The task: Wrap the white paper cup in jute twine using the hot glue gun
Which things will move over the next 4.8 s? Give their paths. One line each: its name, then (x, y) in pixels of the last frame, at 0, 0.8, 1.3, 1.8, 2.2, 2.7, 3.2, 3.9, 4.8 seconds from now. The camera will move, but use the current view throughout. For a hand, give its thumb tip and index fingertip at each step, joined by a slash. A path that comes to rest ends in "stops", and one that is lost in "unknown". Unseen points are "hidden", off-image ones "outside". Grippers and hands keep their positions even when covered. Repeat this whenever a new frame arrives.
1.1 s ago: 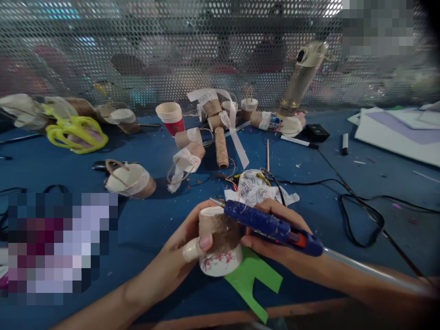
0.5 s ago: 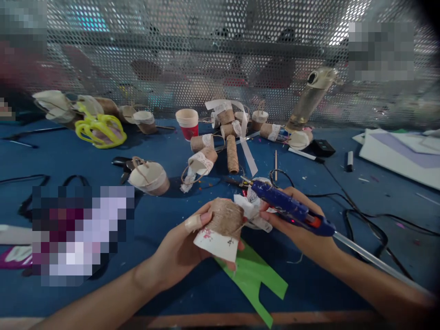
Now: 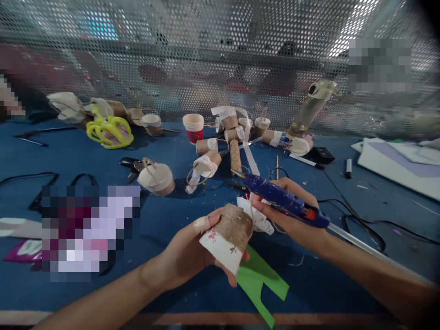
twine-wrapped white paper cup: (228, 238) (220, 222) (220, 216) stops
blue hot glue gun: (283, 201) (295, 198) (297, 247) (296, 249) (297, 250) (297, 251) (294, 249) (292, 249) (292, 253)
left hand: (220, 212)/(248, 218) (207, 204)/(224, 186) (210, 201)/(220, 186) (214, 201)/(220, 190) (213, 201)/(218, 190) (214, 202)/(217, 191) (211, 202)/(214, 191) (217, 209)/(213, 194) (217, 206)/(213, 193)
right hand: (256, 207)/(263, 201) (269, 202)/(277, 204) (276, 236)/(290, 243) (276, 236)/(291, 243) (279, 237)/(292, 242) (279, 238)/(292, 243) (278, 228)/(293, 242) (279, 228)/(292, 242) (283, 229)/(292, 243)

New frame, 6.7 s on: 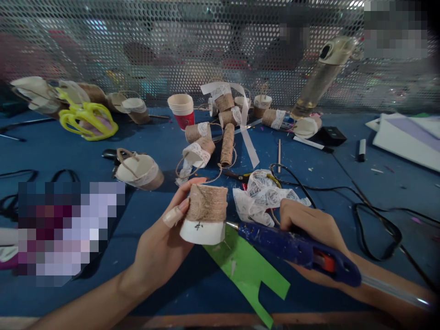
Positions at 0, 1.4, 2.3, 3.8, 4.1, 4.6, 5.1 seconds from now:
twine-wrapped white paper cup: (206, 214) (234, 267) (221, 220) (228, 230) (231, 236) (232, 238) (229, 242)
blue hot glue gun: (296, 250) (290, 240) (303, 218) (287, 211) (288, 212) (285, 214) (281, 209)
left hand: (186, 196)/(202, 183) (227, 238)/(237, 210) (210, 206)/(215, 194) (210, 221)/(211, 205) (212, 228)/(212, 213) (211, 235)/(214, 219) (221, 231)/(221, 209)
right hand: (282, 235)/(295, 242) (263, 246)/(273, 244) (261, 230)/(269, 226) (256, 227)/(260, 227) (257, 229)/(259, 226) (259, 231)/(265, 224) (253, 222)/(258, 223)

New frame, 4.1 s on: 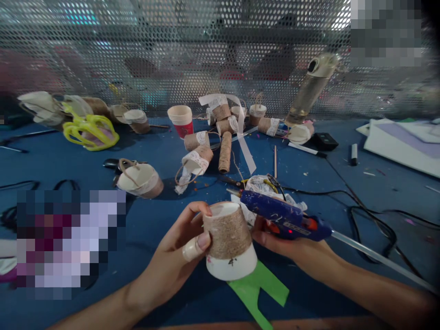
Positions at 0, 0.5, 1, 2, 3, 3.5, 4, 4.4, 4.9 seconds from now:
twine-wrapped white paper cup: (229, 241) (230, 243) (227, 247) (222, 222) (224, 225) (221, 227) (230, 247) (225, 280) (213, 224)
blue hot glue gun: (283, 216) (280, 218) (277, 214) (283, 219) (288, 229) (298, 232) (310, 232) (291, 208) (299, 254)
left hand: (210, 233)/(211, 219) (210, 241)/(213, 225) (220, 236)/(219, 215) (207, 208)/(215, 198) (208, 206)/(232, 202) (213, 215)/(221, 200) (224, 230)/(236, 218) (218, 249)/(241, 232) (202, 207)/(210, 190)
right hand: (254, 234)/(257, 231) (257, 236)/(262, 229) (251, 227)/(256, 228) (253, 228)/(255, 215) (255, 234)/(260, 230) (258, 233)/(266, 227) (265, 232)/(272, 227) (260, 216)/(265, 212) (274, 253)/(291, 251)

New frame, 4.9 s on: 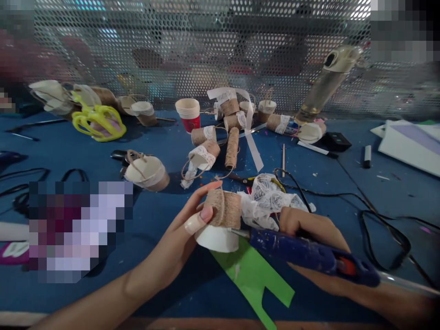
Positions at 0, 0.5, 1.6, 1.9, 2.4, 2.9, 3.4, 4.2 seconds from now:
twine-wrapped white paper cup: (221, 220) (214, 215) (213, 212) (216, 214) (213, 216) (215, 217) (216, 218) (214, 215)
blue hot glue gun: (309, 256) (302, 255) (298, 255) (300, 261) (300, 261) (304, 265) stops
left hand: (210, 202)/(218, 185) (210, 207)/(211, 183) (206, 206)/(204, 179) (206, 205)/(210, 185) (204, 198)/(213, 185) (202, 195)/(221, 193) (203, 198)/(225, 198) (199, 195)/(216, 189)
right hand: (282, 253)/(300, 252) (287, 244)/(300, 247) (288, 235)/(300, 245) (291, 236)/(299, 248) (290, 233)/(298, 247) (293, 232)/(300, 249) (293, 239)/(301, 252) (293, 234)/(301, 250)

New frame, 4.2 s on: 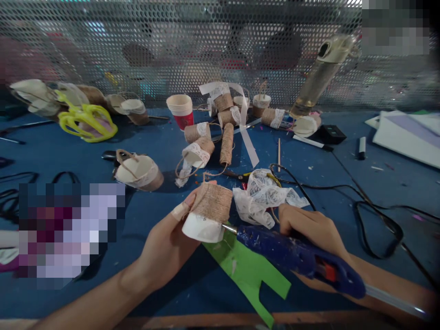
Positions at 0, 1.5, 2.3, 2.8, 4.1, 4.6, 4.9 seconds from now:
twine-wrapped white paper cup: (208, 213) (235, 257) (219, 222) (223, 224) (231, 231) (232, 235) (232, 228)
blue hot glue gun: (298, 258) (291, 232) (309, 233) (296, 214) (285, 209) (285, 211) (282, 204)
left hand: (192, 193)/(210, 187) (234, 243)/(241, 218) (217, 211)/(214, 199) (213, 213)/(214, 197) (215, 231)/(216, 202) (219, 236)/(219, 206) (218, 225)/(220, 198)
right hand: (287, 228)/(295, 244) (263, 234)/(269, 229) (265, 238)/(277, 231) (259, 227)/(264, 227) (255, 229)/(258, 226) (255, 233)/(260, 227) (253, 225)/(260, 222)

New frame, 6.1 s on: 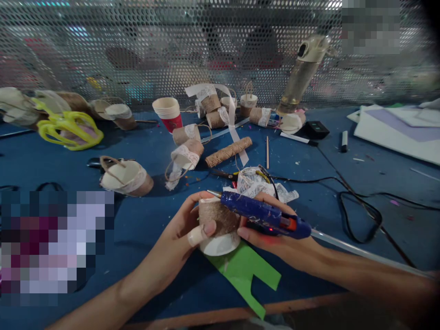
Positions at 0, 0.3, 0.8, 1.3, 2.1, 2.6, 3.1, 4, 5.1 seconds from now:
twine-wrapped white paper cup: (219, 226) (219, 226) (219, 229) (209, 223) (207, 244) (204, 219) (200, 216) stops
blue hot glue gun: (264, 214) (265, 212) (265, 215) (272, 210) (245, 162) (289, 230) (289, 237) (291, 239) (287, 241)
long jute twine spool: (229, 151) (229, 151) (229, 151) (229, 151) (206, 155) (227, 155) stops
left hand: (212, 220)/(212, 200) (213, 226)/(211, 201) (211, 230)/(213, 200) (207, 218)/(216, 195) (197, 226)/(221, 197) (191, 203)/(210, 188) (187, 201)/(203, 187) (189, 202)/(199, 186) (195, 210)/(195, 185)
right hand: (239, 232)/(250, 225) (240, 232)/(249, 225) (241, 234)/(251, 228) (248, 216)/(253, 209) (224, 179)/(224, 171) (262, 232)/(281, 232) (265, 236)/(283, 233) (271, 236)/(284, 234) (271, 233)/(285, 235)

